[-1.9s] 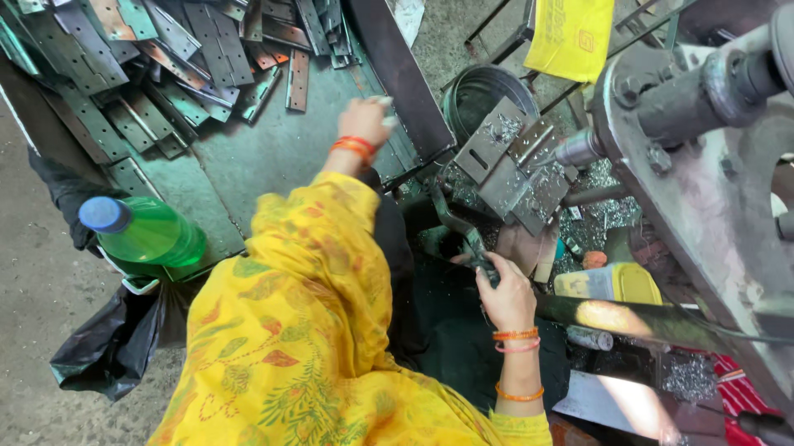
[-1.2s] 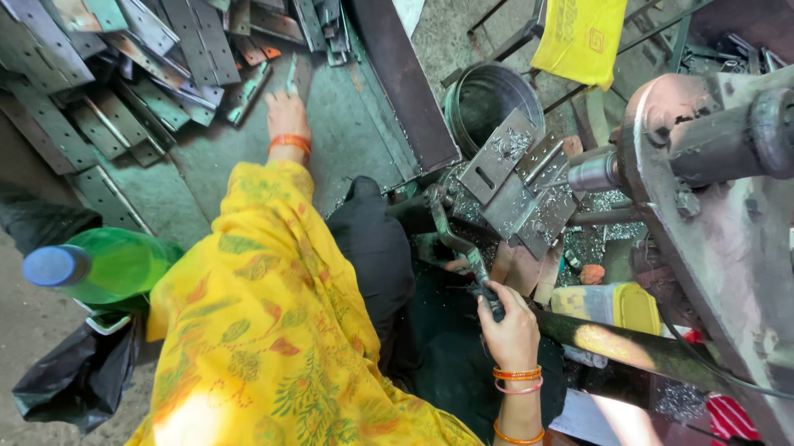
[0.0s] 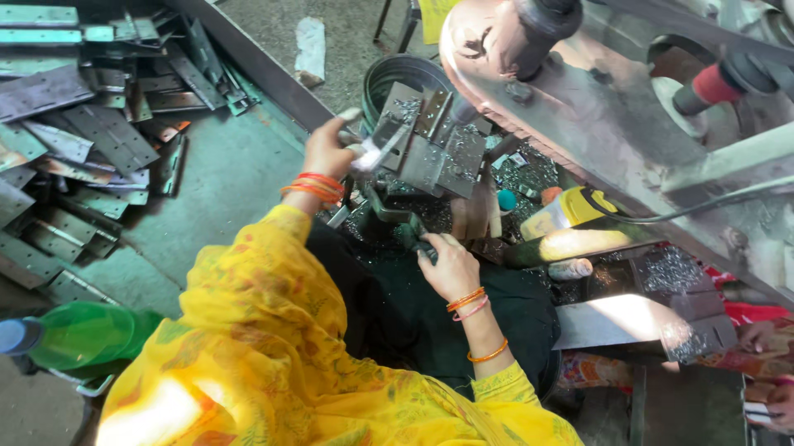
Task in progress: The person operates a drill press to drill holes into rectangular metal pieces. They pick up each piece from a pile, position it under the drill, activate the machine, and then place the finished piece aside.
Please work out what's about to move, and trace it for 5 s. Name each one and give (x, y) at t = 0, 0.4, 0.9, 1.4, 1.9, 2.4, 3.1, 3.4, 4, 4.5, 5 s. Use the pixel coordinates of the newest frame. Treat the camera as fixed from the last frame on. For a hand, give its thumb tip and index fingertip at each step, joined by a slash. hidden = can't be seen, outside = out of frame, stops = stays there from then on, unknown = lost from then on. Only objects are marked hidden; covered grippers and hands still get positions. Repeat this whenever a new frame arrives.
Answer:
bent metal drill lever with black grip: (412, 224) (412, 229) (410, 233) (407, 237) (406, 243) (410, 236) (402, 246) (404, 241) (402, 240) (400, 254) (404, 233)
steel hinge with rusty leaf: (378, 145) (417, 150) (422, 150) (422, 148) (422, 150) (424, 143) (421, 139) (426, 134) (426, 130) (434, 117) (429, 124)
left hand: (357, 154)/(352, 115) (413, 189)/(409, 168) (415, 193)/(418, 155) (422, 192)/(416, 156) (415, 194)/(415, 163) (407, 182)/(409, 163) (412, 169)/(410, 159) (418, 165)/(418, 156) (417, 168)/(414, 153) (422, 148)/(420, 136) (415, 165)/(414, 153)
right hand: (420, 250)/(424, 237) (412, 257)/(418, 240) (410, 269)/(416, 246) (409, 283)/(412, 257) (407, 292)/(410, 267) (411, 275)/(415, 251) (402, 288)/(408, 263) (410, 280)/(417, 256) (403, 282)/(407, 256) (401, 295)/(406, 270) (412, 270)/(416, 246)

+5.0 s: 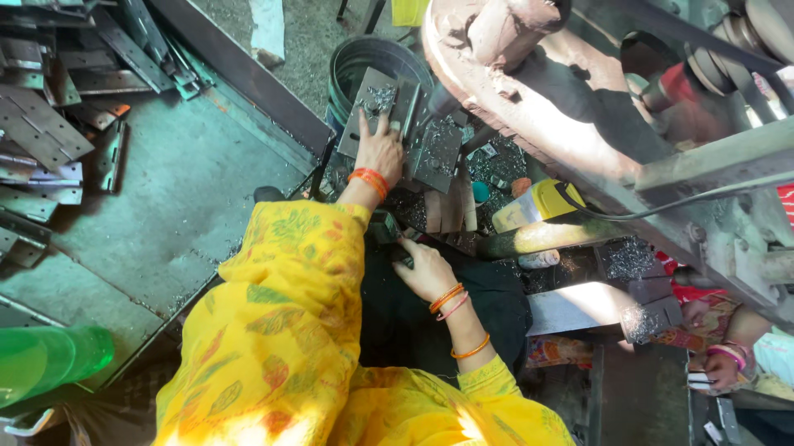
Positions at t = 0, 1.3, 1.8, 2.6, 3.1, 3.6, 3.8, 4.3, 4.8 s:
bent metal drill lever with black grip: (390, 232) (403, 240) (403, 240) (394, 237) (393, 245) (395, 233) (390, 237) (391, 234) (384, 251)
steel hinge with rusty leaf: (411, 115) (435, 165) (403, 157) (405, 142) (405, 142) (405, 136) (404, 129) (408, 123) (411, 117)
left hand: (396, 158)/(393, 145) (416, 159)/(415, 146) (403, 199)/(395, 162) (397, 181)/(397, 150) (396, 184)/(392, 162) (396, 171)/(393, 152) (394, 161)/(394, 140) (395, 157)/(394, 145) (398, 160)/(395, 150)
right hand: (396, 268)/(399, 242) (451, 195)/(457, 186) (404, 206)/(402, 182) (390, 278)/(392, 254) (392, 287)/(393, 261) (400, 268)/(403, 244) (389, 277)/(394, 251) (393, 269)/(396, 244) (378, 296)/(380, 269)

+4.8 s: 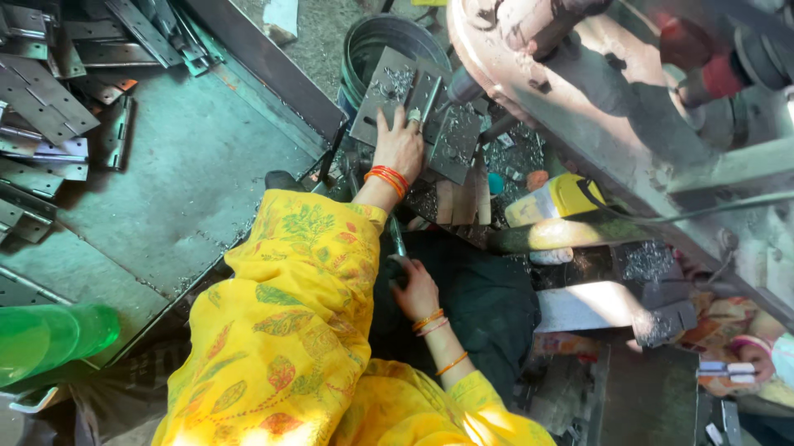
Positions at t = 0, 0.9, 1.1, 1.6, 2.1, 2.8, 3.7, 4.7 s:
bent metal drill lever with black grip: (396, 240) (399, 240) (400, 244) (378, 214) (375, 206) (401, 217) (413, 217) (407, 221)
steel hinge with rusty leaf: (429, 102) (435, 86) (434, 91) stops
greenish steel hinge: (117, 133) (117, 133) (117, 133) (117, 133) (127, 123) (277, 181) (414, 142) (418, 132)
left hand: (414, 146)/(411, 135) (424, 136)/(416, 118) (415, 131)/(412, 105) (199, 149)/(182, 131) (148, 142)/(149, 136) (273, 195)/(271, 167) (396, 194)/(414, 157) (403, 169)/(398, 140)
right hand: (387, 285)/(390, 258) (395, 286)/(399, 262) (399, 273)/(405, 247) (411, 237)/(413, 223) (415, 236)/(416, 223) (418, 243)/(421, 230) (401, 250)/(410, 231) (396, 272)/(401, 245)

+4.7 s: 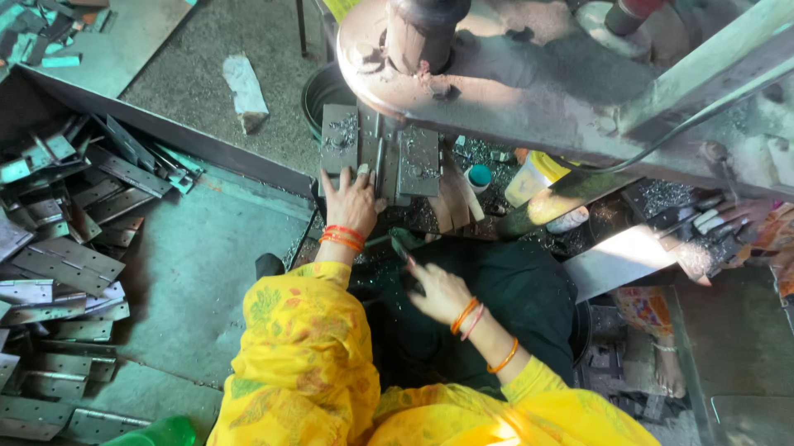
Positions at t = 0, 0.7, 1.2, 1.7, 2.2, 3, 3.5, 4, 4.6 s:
bent metal drill lever with black grip: (399, 250) (401, 249) (400, 268) (392, 251) (396, 263) (396, 261) (397, 268) (399, 254) (400, 251)
greenish steel hinge: (378, 167) (378, 158) (377, 156) (373, 142) (371, 147) (376, 136) (376, 135) (375, 129) (380, 181)
left hand: (382, 203)/(368, 179) (383, 188)/(368, 173) (375, 187)/(370, 173) (372, 175)/(370, 159) (376, 184)/(366, 168) (380, 166)/(369, 146) (378, 165)/(371, 141) (379, 165)/(370, 150) (375, 219)/(371, 205)
right hand: (413, 299)/(409, 271) (411, 290)/(407, 265) (409, 315)/(404, 287) (407, 285)/(402, 259) (410, 310)/(402, 280) (413, 303)/(406, 275) (410, 311)/(404, 283) (414, 296)/(409, 272) (412, 283)/(409, 259)

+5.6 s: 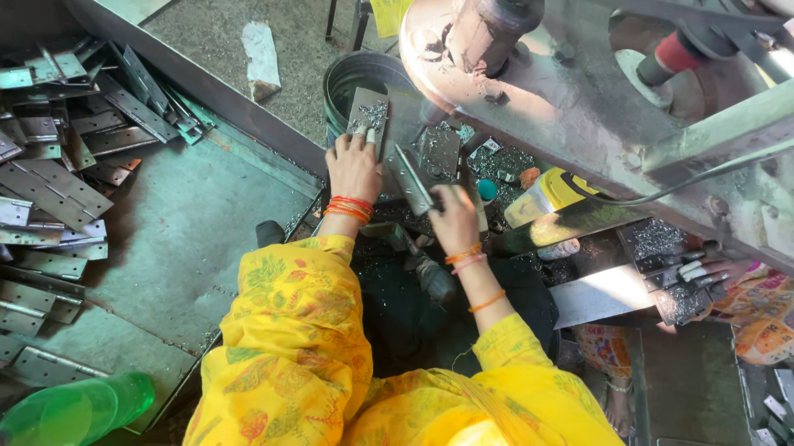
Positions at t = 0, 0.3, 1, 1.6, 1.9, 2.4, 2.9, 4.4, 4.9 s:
bent metal drill lever with black grip: (411, 245) (411, 245) (398, 254) (396, 258) (397, 246) (393, 259) (396, 248) (385, 228) (418, 239)
greenish steel hinge: (411, 180) (400, 170) (396, 154) (399, 141) (396, 137) (399, 127) (402, 118) stops
left hand: (382, 166)/(370, 135) (405, 216)/(396, 171) (384, 189)/(383, 176) (393, 173)/(389, 157) (389, 171)/(386, 165) (394, 165)/(391, 152) (399, 161)/(391, 141) (77, 155)/(27, 135) unknown
right hand: (434, 210)/(437, 191) (412, 222)/(407, 195) (401, 301)/(399, 273) (400, 306)/(398, 279) (405, 287)/(405, 260) (396, 305)/(394, 277) (411, 282)/(411, 255) (420, 260)/(421, 242) (452, 279)/(452, 258)

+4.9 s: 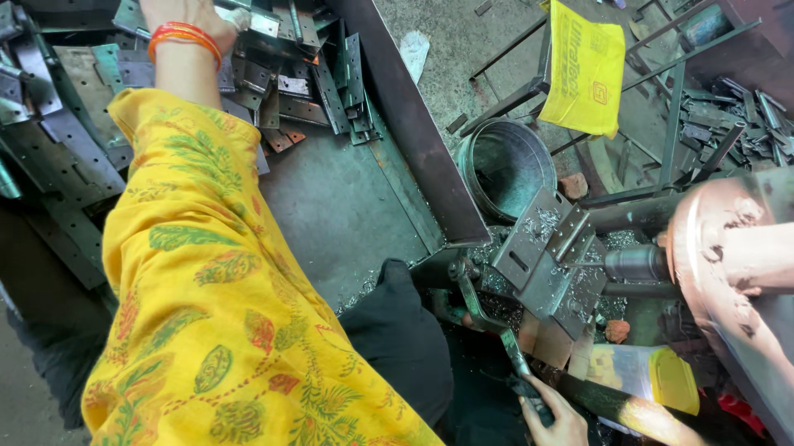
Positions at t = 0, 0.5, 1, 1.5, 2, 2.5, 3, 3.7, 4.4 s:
bent metal drill lever with black grip: (509, 341) (509, 345) (507, 336) (512, 335) (510, 341) (514, 339) (509, 344) (478, 341) (497, 335)
bunch of steel hinges: (220, 46) (217, 35) (301, 118) (371, 195) (374, 207) stops
brownish steel hinge: hidden hidden hidden hidden (315, 212) (531, 256) (535, 254) (544, 252) (550, 235)
right hand: (522, 400)/(528, 376) (522, 402)/(526, 379) (515, 385)/(521, 363) (513, 375)/(518, 353) (510, 377)/(517, 354) (509, 373)/(516, 351) (494, 379)/(511, 342) (457, 392)/(488, 351) (489, 373)/(505, 342)

